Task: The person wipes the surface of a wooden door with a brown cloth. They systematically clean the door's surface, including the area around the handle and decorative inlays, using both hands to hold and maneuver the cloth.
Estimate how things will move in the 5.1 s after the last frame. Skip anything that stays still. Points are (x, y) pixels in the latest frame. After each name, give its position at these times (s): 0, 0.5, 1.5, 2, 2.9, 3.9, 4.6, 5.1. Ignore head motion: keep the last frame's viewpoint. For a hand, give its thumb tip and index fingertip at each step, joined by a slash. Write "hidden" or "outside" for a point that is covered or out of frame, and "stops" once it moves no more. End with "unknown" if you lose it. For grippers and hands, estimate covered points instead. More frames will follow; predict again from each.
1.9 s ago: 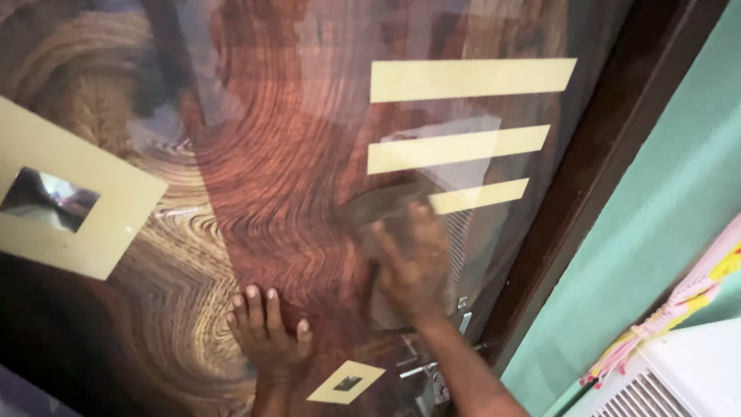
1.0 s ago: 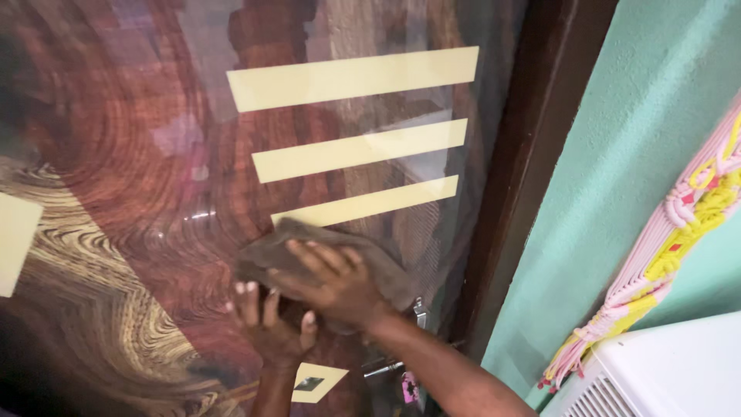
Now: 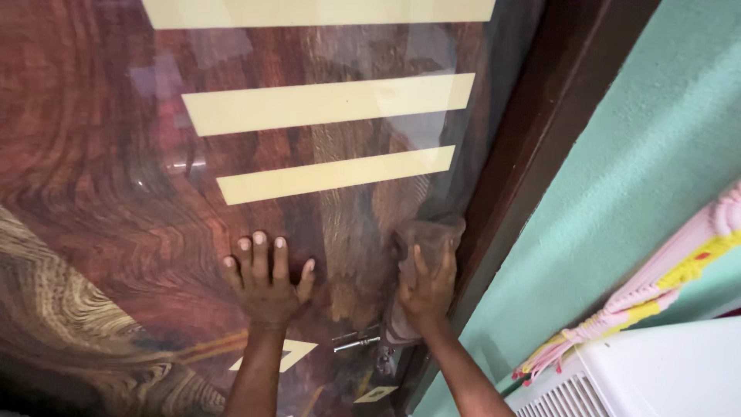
brown cloth: (421, 272) (429, 236) (277, 204) (232, 302) (151, 320) (69, 330) outside (82, 341)
left hand: (308, 260)/(280, 239) (299, 264)/(282, 235) (217, 325)/(196, 290) (132, 348)/(113, 325) (10, 376)/outside outside outside outside
right hand: (405, 268)/(417, 244) (416, 226)/(432, 197) (276, 204)/(257, 158) (197, 323)/(169, 302) (108, 350)/(70, 335) (34, 358)/outside outside (34, 373)/(5, 354)

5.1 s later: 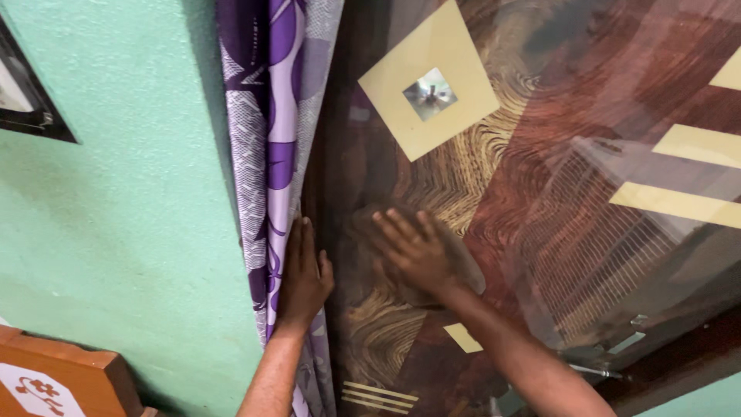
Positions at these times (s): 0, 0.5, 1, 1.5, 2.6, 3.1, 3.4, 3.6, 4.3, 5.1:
brown cloth: (419, 255) (517, 245) (522, 276) (594, 290) (626, 288) (613, 291) (638, 256) (655, 231) (565, 255) (551, 228)
purple leaf-patterned curtain: (273, 191) (294, 181) (442, 306) stops
left hand: (322, 253)/(306, 221) (340, 246)/(322, 214) (492, 275)/(485, 238) (512, 276)/(505, 243) (526, 261)/(525, 231) (528, 263)/(526, 232) (535, 243)/(540, 210) (536, 238)/(543, 206) (518, 226)/(526, 205) (583, 264)/(575, 209)
right hand: (384, 258)/(379, 238) (495, 235)/(507, 211) (490, 274)/(491, 253) (562, 287)/(580, 266) (608, 279)/(652, 270) (638, 267)/(681, 263) unknown

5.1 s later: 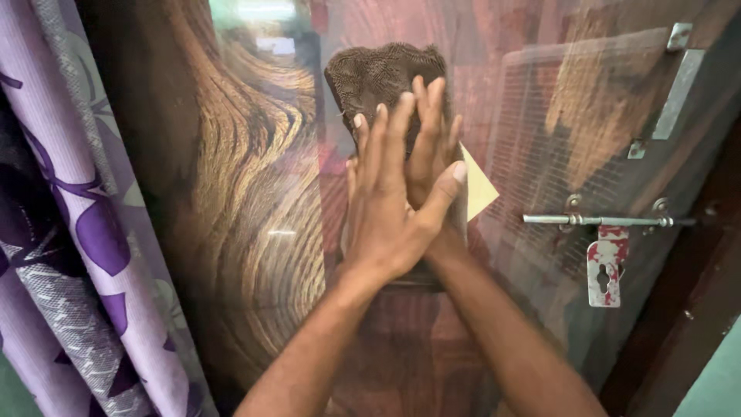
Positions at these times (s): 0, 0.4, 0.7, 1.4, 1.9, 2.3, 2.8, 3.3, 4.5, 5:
brown cloth: (394, 151) (384, 143) (325, 83) (366, 243) (299, 113) (309, 148) (312, 209) (331, 172) (385, 323) (388, 375)
left hand: (459, 179)/(404, 109) (440, 134)/(404, 68) (367, 28)/outside (417, 249)/(436, 212) (351, 82)/(338, 24) (352, 137)/(324, 84) (354, 194)/(333, 143) (373, 150)/(340, 92) (351, 281)/(371, 251) (400, 342)/(380, 301)
right hand: (371, 157)/(430, 95) (445, 205)/(443, 170) (441, 199)/(439, 168) (458, 200)/(452, 183) (457, 203)/(447, 182) (460, 209)/(448, 189) (462, 206)/(452, 189) (452, 221)/(453, 201) (396, 273)/(382, 253) (418, 284)/(383, 301)

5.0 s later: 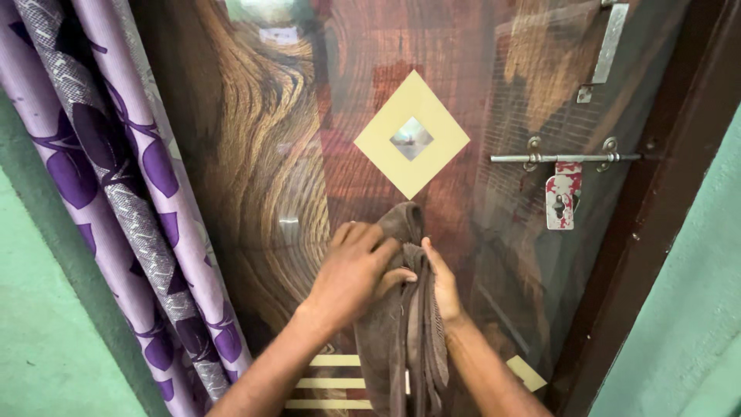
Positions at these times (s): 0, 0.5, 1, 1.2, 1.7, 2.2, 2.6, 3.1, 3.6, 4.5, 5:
brown cloth: (402, 307) (379, 317) (388, 319) (400, 318) (413, 337) (392, 329) (404, 292) (423, 216) (384, 181) (334, 160) (325, 112)
purple leaf-patterned curtain: (133, 214) (133, 214) (133, 214) (133, 214) (133, 214) (133, 214) (133, 214) (133, 214) (133, 214) (79, 200) (79, 208)
left hand: (412, 278)/(396, 247) (386, 247)/(367, 254) (364, 249)/(351, 240) (359, 280)/(351, 267) (407, 299)/(390, 282) (398, 280)/(378, 255) (396, 244)/(405, 239) (364, 166)/(358, 155) (302, 179)/(313, 137) (159, 166)/(126, 133) (145, 175)/(123, 138)
right hand: (428, 239)/(398, 252) (419, 276)/(391, 270) (413, 279)/(411, 272) (424, 271)/(424, 247) (421, 285)/(401, 248) (403, 284)/(408, 249) (400, 299)/(426, 258) (419, 219)/(429, 176) (352, 190)/(335, 156) (304, 154)/(266, 127) (279, 120)/(260, 65)

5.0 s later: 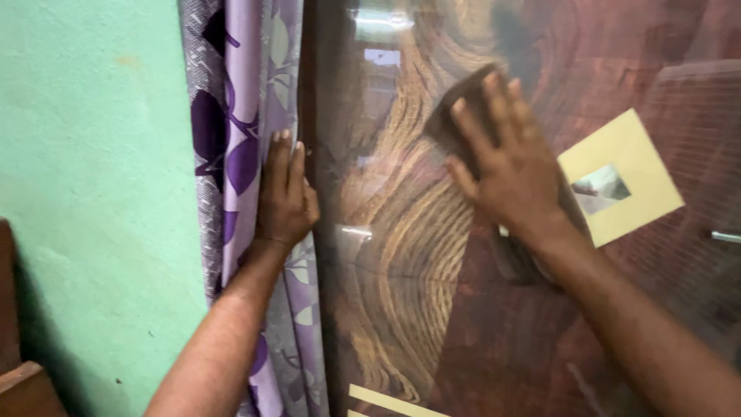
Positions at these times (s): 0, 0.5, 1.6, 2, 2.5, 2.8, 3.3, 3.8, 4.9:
brown cloth: (504, 174) (455, 175) (402, 248) (454, 182) (432, 223) (425, 218) (385, 117) (407, 231) (451, 219)
purple leaf-patterned curtain: (252, 203) (230, 215) (222, 231) (233, 220) (236, 216) (234, 204) (234, 210) (237, 217) (254, 211)
left hand: (299, 180)/(298, 143) (307, 185)/(303, 147) (300, 188)/(306, 148) (301, 189)/(308, 148) (300, 186)/(302, 142) (304, 182)/(305, 138) (304, 180)/(303, 134) (300, 181)/(302, 139) (307, 186)/(312, 146)
right hand: (448, 167)/(455, 110) (405, 159)/(393, 116) (368, 257)/(331, 234) (425, 158)/(391, 130) (387, 218)/(367, 179) (381, 205)/(350, 173) (348, 97)/(319, 45) (374, 223)/(339, 197) (428, 213)/(399, 169)

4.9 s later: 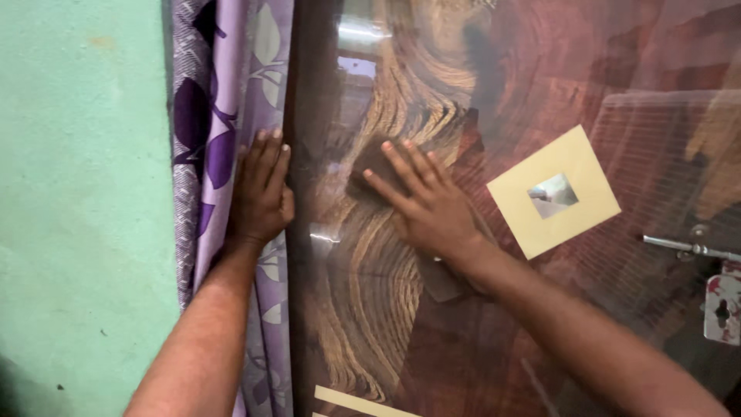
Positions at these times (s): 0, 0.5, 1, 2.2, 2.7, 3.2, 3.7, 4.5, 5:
brown cloth: (417, 214) (492, 192) (449, 205) (478, 220) (409, 179) (571, 242) (533, 179) (537, 322) (563, 319)
purple leaf-patterned curtain: (229, 203) (239, 213) (296, 211) stops
left hand: (279, 185)/(284, 146) (285, 185)/(290, 151) (504, 183)/(466, 141) (507, 205)/(525, 184) (427, 143)/(402, 98) (629, 270)/(668, 251) (574, 168)/(607, 132) (558, 310)/(580, 275) (554, 248)/(556, 243)
right hand: (396, 210)/(369, 168) (465, 184)/(483, 122) (437, 232)/(445, 181) (555, 297)/(558, 262) (554, 298)/(558, 262) (553, 303)/(563, 281) (561, 303)/(564, 269) (572, 316)/(587, 282) (517, 316)/(545, 277)

